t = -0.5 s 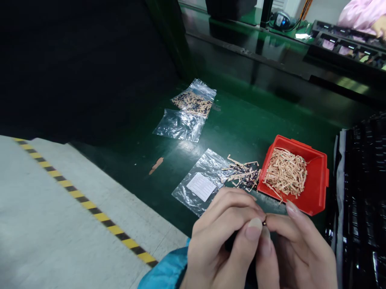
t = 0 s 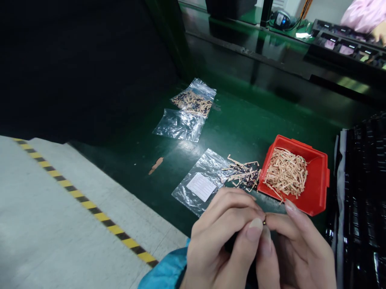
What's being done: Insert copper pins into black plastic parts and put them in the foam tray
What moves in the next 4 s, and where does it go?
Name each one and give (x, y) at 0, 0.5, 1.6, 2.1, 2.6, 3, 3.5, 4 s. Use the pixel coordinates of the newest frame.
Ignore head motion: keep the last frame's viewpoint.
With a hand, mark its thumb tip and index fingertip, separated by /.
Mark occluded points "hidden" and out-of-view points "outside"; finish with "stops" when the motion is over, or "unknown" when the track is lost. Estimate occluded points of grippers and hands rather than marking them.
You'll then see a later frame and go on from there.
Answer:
thin black bent contact strip: (264, 222) (266, 221) (176, 202) outside outside outside outside (286, 257)
black plastic plate: hidden hidden hidden hidden outside (364, 264) (275, 241) (275, 266)
left hand: (254, 219)/(267, 229) (257, 218)/(270, 229) (167, 172)/(196, 181) unknown

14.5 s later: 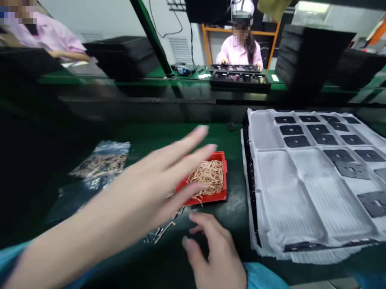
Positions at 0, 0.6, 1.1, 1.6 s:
black plastic plate: (296, 141) (241, 171) (118, 238) outside
thin black bent contact strip: (183, 226) (193, 238) (202, 248) outside
left hand: (209, 185)/(214, 149) (317, 143)/(312, 134) (120, 231)/(146, 207) unknown
right hand: (190, 244)/(188, 217) (202, 247)/(201, 220) (211, 243)/(211, 232) unknown

